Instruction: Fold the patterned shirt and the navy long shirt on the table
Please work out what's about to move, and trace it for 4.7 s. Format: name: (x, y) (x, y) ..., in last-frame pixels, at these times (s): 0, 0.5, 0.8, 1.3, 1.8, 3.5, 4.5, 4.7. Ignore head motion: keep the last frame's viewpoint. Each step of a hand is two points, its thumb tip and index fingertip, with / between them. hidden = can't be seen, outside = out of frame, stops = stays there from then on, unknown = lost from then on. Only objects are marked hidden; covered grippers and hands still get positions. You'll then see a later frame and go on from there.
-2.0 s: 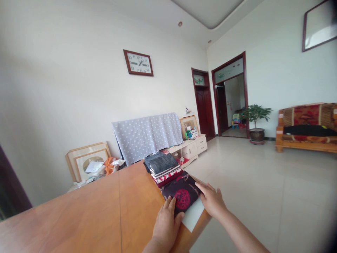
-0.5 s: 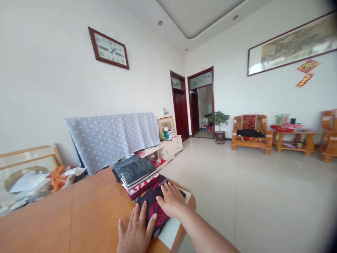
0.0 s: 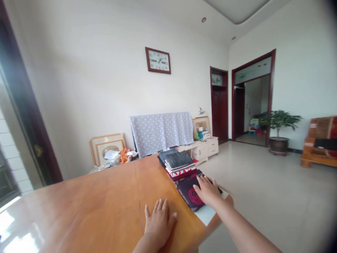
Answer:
navy long shirt: hidden outside outside outside outside (98, 237) (114, 249) (115, 250)
left hand: (174, 214)/(169, 203) (158, 231)/(154, 217) (112, 250)/(108, 237) outside outside outside outside/(47, 252) outside
right hand: (196, 187)/(198, 178) (179, 201)/(179, 194) (139, 224)/(139, 218) unknown

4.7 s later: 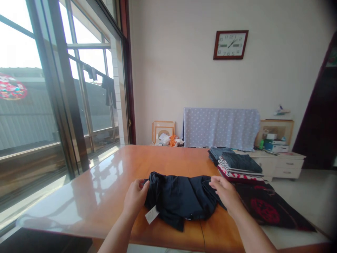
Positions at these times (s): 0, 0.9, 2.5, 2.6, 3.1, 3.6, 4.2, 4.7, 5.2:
navy long shirt: (183, 198) (178, 189) (179, 188) (179, 188) (180, 199) (193, 203) (195, 210) (192, 223) (192, 226)
left hand: (150, 181)/(147, 184) (135, 179)/(130, 176) (147, 194)/(148, 196) (146, 188)/(147, 192) (141, 188)/(142, 191) (160, 197)/(161, 202) (178, 215)/(177, 222) (169, 204)/(176, 208) unknown
right hand: (212, 181)/(210, 179) (219, 177)/(218, 176) (182, 207)/(180, 201) (185, 202)/(184, 204) (219, 176)/(220, 174) (171, 225)/(175, 222) (196, 204)/(198, 209) (189, 222)/(186, 207) (203, 201)/(199, 195)

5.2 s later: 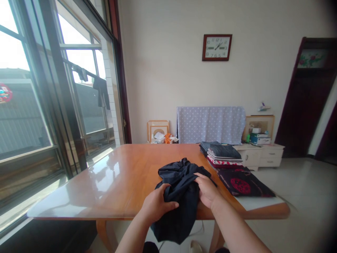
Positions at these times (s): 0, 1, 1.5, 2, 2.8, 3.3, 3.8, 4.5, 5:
navy long shirt: (181, 193) (180, 199) (180, 201) (181, 201) (177, 200) (178, 196) (185, 196) (179, 200) (179, 189)
right hand: (191, 180)/(188, 176) (187, 177)/(184, 175) (185, 181)/(183, 181) (187, 171)/(184, 171) (183, 175)/(184, 179) (208, 152)/(203, 153) (197, 151)/(192, 151) (193, 180)/(195, 180) (207, 161)/(205, 160)

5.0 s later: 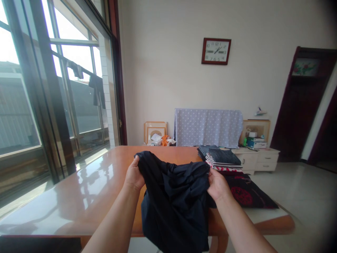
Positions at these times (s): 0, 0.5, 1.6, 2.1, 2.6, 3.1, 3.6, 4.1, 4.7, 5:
navy long shirt: (175, 200) (173, 207) (177, 203) (176, 204) (169, 203) (169, 207) (167, 207) (174, 208) (165, 204) (172, 203)
left hand: (140, 156)/(148, 154) (148, 174)/(145, 171) (174, 182)/(172, 186) (157, 180)/(157, 179) (154, 183)/(154, 182) (153, 186)/(154, 185) (153, 187)/(155, 185) (155, 184)/(155, 184) (176, 195)/(174, 193) (159, 197)/(157, 195)
right hand: (207, 168)/(205, 167) (202, 175)/(202, 178) (202, 180)/(194, 180) (203, 183)/(206, 178) (177, 211)/(175, 213) (179, 205)/(175, 212) (173, 208)/(169, 211) (193, 179)/(192, 183) (181, 195)/(177, 204) (184, 173)/(183, 176)

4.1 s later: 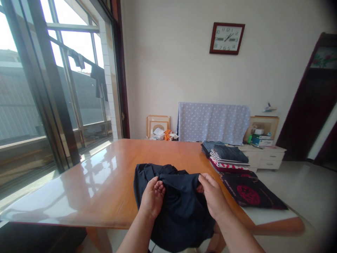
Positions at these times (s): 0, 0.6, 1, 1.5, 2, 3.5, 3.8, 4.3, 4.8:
navy long shirt: (178, 205) (169, 202) (176, 200) (164, 194) (165, 180) (166, 170) (164, 172) (162, 175) (161, 170)
left hand: (158, 179)/(158, 179) (180, 192)/(179, 190) (162, 193)/(160, 190) (151, 202)/(151, 197) (127, 157)/(126, 160) (171, 194)/(164, 190) (179, 215)/(169, 196) (157, 192)/(155, 200) (157, 184)/(158, 184)
right hand: (199, 176)/(197, 180) (187, 194)/(183, 202) (188, 169)/(187, 172) (169, 168)/(173, 169) (194, 139)/(194, 143) unknown

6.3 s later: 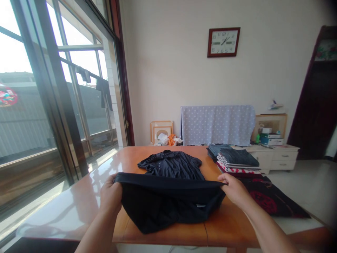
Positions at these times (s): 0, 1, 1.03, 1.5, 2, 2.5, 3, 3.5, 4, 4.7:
navy long shirt: (171, 186) (176, 194) (175, 195) (175, 194) (172, 180) (175, 179) (174, 182) (174, 177) (170, 182) (173, 189)
left hand: (124, 182)/(122, 174) (123, 206)/(123, 203) (124, 205)/(124, 203) (131, 193)/(128, 196) (146, 164)/(145, 166) (160, 158)/(157, 154) unknown

